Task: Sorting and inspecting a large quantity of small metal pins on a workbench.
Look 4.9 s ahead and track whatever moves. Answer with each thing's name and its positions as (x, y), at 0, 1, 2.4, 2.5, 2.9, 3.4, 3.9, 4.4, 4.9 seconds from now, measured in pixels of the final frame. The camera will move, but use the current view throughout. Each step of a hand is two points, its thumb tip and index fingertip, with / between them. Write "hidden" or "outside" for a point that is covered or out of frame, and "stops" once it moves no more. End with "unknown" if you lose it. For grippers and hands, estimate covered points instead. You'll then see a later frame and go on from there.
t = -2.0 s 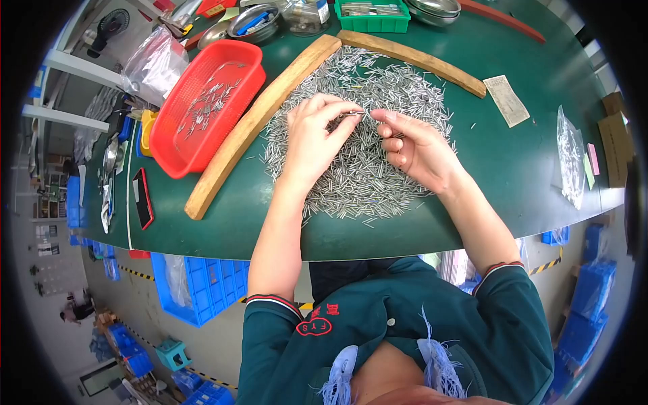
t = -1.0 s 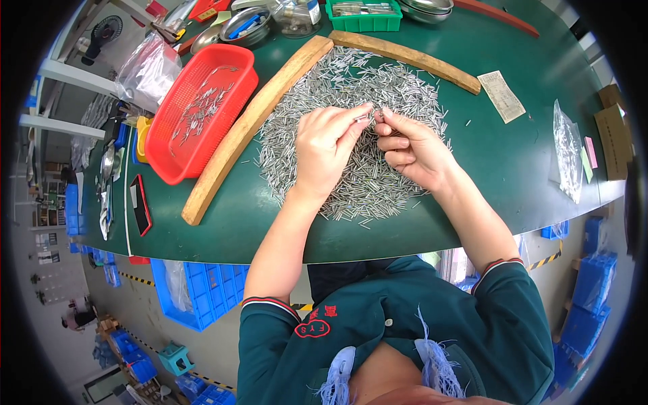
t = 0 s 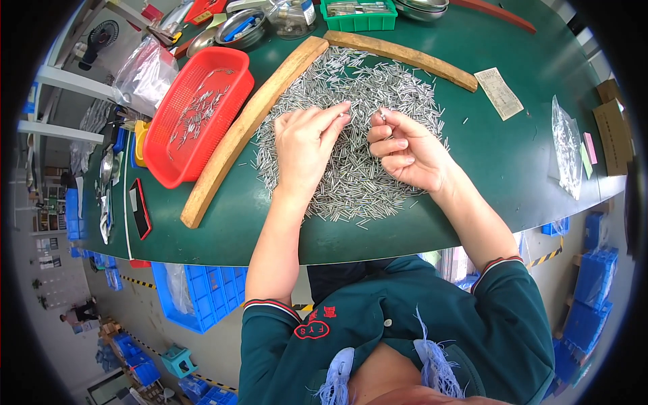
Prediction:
small bunch of metal pins: (383, 115) (364, 119) (351, 112) (352, 112) (356, 116) (359, 119) (364, 123) (367, 123) (387, 142)
left hand: (346, 122)/(345, 108) (356, 128)/(361, 108) (344, 120)/(345, 110) (350, 121)/(350, 113) (349, 122)/(355, 109) (357, 126)/(363, 114) (364, 130)/(369, 116) (366, 131)/(371, 116) (357, 122)/(352, 100)
right hand: (385, 110)/(382, 120) (374, 120)/(371, 129) (376, 117)/(360, 120) (375, 120)/(359, 122) (373, 119)/(359, 124) (371, 121)/(359, 123) (371, 123)/(362, 128) (372, 123)/(363, 126) (378, 115)/(369, 134)

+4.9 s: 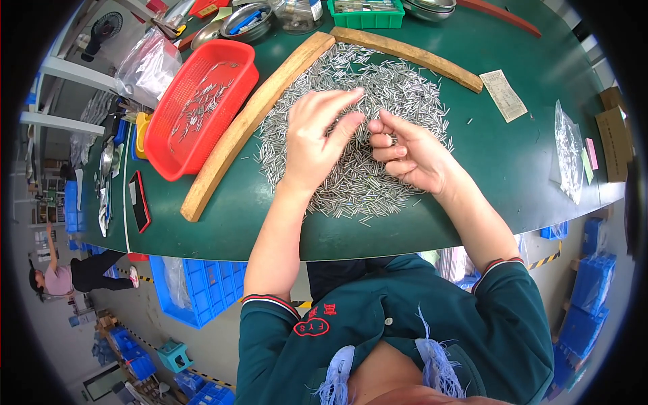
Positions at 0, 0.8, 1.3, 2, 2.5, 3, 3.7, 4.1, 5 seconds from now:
small bunch of metal pins: (392, 140) (354, 108) (370, 113) (361, 111) (371, 118) (377, 121) (366, 125) (370, 113) (338, 115)
left hand: (363, 119)/(358, 96) (355, 117)/(353, 108) (362, 120)/(364, 109) (346, 107)/(359, 105) (362, 116)/(373, 108) (368, 122)/(374, 114) (347, 110)/(360, 109) (353, 116)/(367, 100) (340, 122)/(332, 115)
right hand: (384, 113)/(374, 131) (386, 109)/(369, 113) (378, 114)/(371, 120) (375, 120)/(366, 121) (382, 114)/(372, 117) (383, 117)/(383, 125) (391, 119)/(382, 125) (388, 117)/(379, 127) (388, 109)/(370, 115)

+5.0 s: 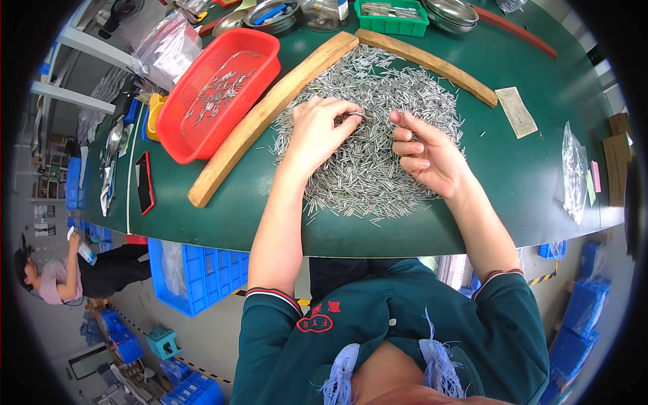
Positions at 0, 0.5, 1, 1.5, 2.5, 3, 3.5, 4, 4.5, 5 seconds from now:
small bunch of metal pins: (357, 114) (366, 102) (369, 102) (392, 122) (390, 120) (389, 123) (386, 121) (403, 134) (383, 122) (366, 112)
left hand: (360, 122)/(352, 114) (361, 103)/(367, 100) (365, 104)/(373, 97) (390, 130)/(393, 118) (375, 119)/(388, 102) (386, 130)/(395, 91) (383, 127)/(396, 89) (395, 136)/(396, 124) (336, 115)/(324, 114) (368, 120)/(366, 112)
right hand: (409, 114)/(390, 118) (404, 119)/(386, 121) (406, 114)/(389, 121) (399, 124)/(396, 117) (394, 129)/(395, 121) (395, 131)/(396, 120) (391, 132)/(389, 121) (409, 112)/(401, 130) (434, 99)/(440, 131) (408, 113)/(391, 122)

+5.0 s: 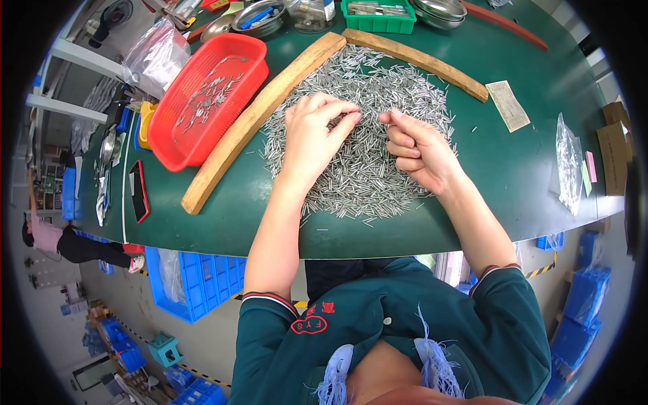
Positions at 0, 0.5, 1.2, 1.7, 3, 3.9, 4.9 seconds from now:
small bunch of metal pins: (354, 112) (375, 115) (380, 123) (380, 123) hidden (362, 103) (382, 117)
left hand: (357, 120)/(355, 112) (365, 121)/(371, 110) (376, 128)/(381, 95) (378, 128)/(386, 97) (336, 107)/(323, 102) (360, 112)/(364, 99) (377, 121)/(382, 107)
right hand: (397, 111)/(380, 121) (388, 120)/(373, 123) (391, 115)/(379, 132) (387, 121)/(389, 137) (412, 100)/(421, 128) (394, 115)/(376, 120) (393, 116)/(383, 123)

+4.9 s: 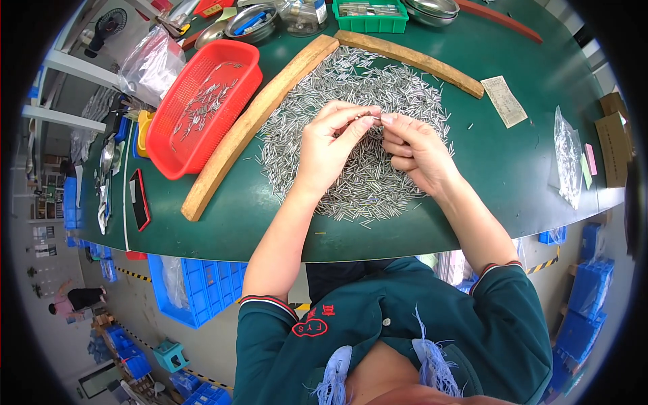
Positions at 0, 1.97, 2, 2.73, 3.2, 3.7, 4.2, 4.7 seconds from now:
small bunch of metal pins: (376, 118) (383, 121) (383, 121) (395, 146) hidden hidden hidden (364, 105)
left hand: (371, 123)/(375, 109) (376, 128)/(379, 114) (376, 127)/(379, 114) (379, 134)/(379, 125) (378, 137)/(385, 94) (319, 101)/(312, 98) (360, 117)/(361, 113) (361, 110)/(365, 98)
right hand: (387, 117)/(377, 124) (392, 113)/(387, 127) (392, 113)/(387, 127) (386, 124)/(385, 138) (377, 126)/(372, 131) (420, 93)/(408, 105) (408, 97)/(396, 108) (391, 112)/(371, 110)

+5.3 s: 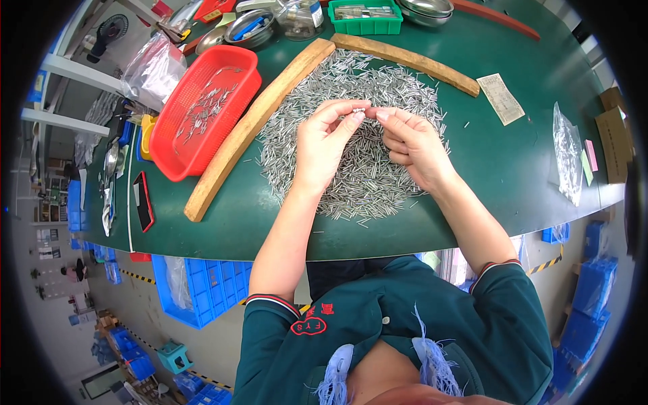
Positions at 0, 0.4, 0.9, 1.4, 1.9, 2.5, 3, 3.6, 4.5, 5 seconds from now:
small bunch of metal pins: (361, 110) (372, 116) (367, 112) (362, 108) (358, 105) (368, 118) (374, 117) (376, 120) (379, 123) hidden
left hand: (361, 117)/(365, 104) (369, 123)/(374, 111) (325, 95)/(327, 86) (358, 130)/(349, 117) (354, 111)/(359, 103) (362, 125)/(368, 111) (370, 126)/(374, 107) (375, 129)/(379, 109) (377, 130)/(382, 115) (323, 91)/(320, 82)
right hand: (383, 114)/(367, 115) (388, 111)/(370, 124) (395, 105)/(385, 119) (398, 101)/(390, 116) (386, 110)/(369, 121) (380, 115)/(369, 123) (385, 113)/(376, 121) (382, 116)/(380, 122) (383, 120)/(383, 132) (385, 109)/(381, 130)

